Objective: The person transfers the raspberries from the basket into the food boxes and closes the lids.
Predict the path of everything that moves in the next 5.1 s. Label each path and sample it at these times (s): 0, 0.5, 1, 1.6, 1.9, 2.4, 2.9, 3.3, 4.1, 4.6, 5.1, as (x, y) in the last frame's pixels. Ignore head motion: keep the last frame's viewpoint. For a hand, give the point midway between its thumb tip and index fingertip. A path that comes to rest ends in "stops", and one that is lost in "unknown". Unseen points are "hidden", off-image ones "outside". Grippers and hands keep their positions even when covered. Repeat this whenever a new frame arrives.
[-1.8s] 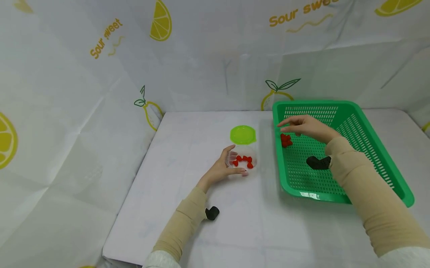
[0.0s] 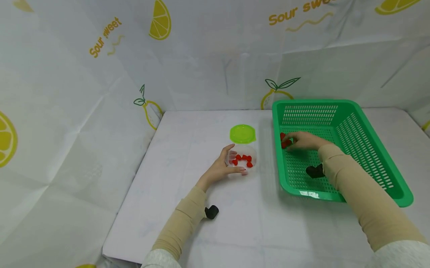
red raspberry: (284, 146) (284, 148) (284, 149) (284, 145) (285, 142) (287, 138) (284, 131) (269, 131) (244, 139) (241, 146) (241, 151)
right hand: (290, 146) (290, 149) (290, 149) (290, 145) (291, 143) (293, 137) (289, 131) (275, 131) (249, 140) (247, 146) (247, 152)

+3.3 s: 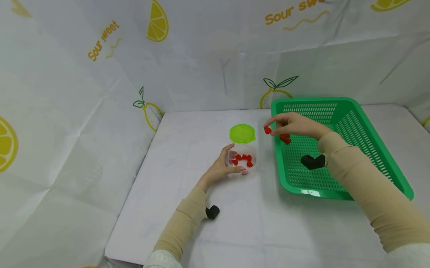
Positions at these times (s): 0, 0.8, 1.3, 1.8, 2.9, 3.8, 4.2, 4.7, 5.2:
red raspberry: (267, 130) (243, 139) (240, 145) (241, 151) (244, 157) (242, 166) stops
right hand: (273, 130) (248, 139) (246, 146) (247, 151) (249, 155) (246, 154) (250, 140) (275, 127) (287, 124)

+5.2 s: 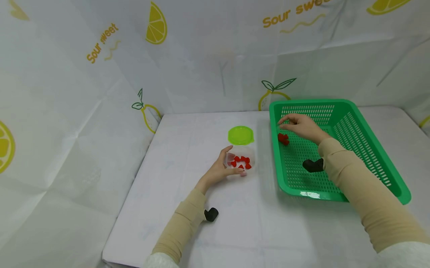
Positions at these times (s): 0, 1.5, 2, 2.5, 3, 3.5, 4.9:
red raspberry: (286, 143) (286, 139) (286, 139) (284, 135) (283, 122) (265, 125) (239, 149)
right hand: (285, 126) (292, 142) (291, 144) (289, 136) (289, 123) (271, 125) (243, 148)

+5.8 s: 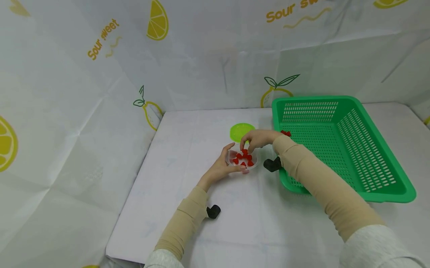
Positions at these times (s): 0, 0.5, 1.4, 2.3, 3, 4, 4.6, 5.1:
red raspberry: (245, 152) (245, 153) (241, 162) stops
right hand: (250, 152) (250, 153) (246, 153) (252, 134) (281, 123) (292, 132) (289, 138) (290, 139)

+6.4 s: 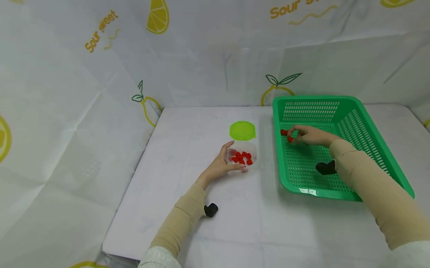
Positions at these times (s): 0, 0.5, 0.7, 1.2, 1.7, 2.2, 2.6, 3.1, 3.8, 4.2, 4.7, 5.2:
red raspberry: (290, 139) (288, 136) (286, 133) (268, 132) (251, 135) (241, 140) (242, 146) (244, 150) (244, 156) stops
right hand: (296, 139) (294, 135) (292, 132) (275, 132) (256, 135) (248, 140) (248, 146) (249, 150) (248, 150) (247, 149) (253, 124) (288, 112)

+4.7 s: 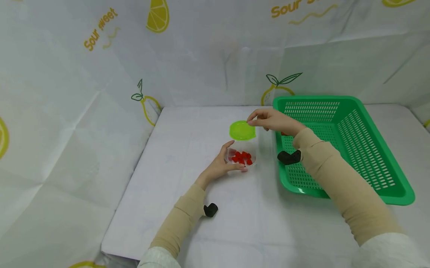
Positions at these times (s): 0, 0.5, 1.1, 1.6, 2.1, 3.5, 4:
right hand: (254, 124) (289, 112) (295, 127) (293, 133) stops

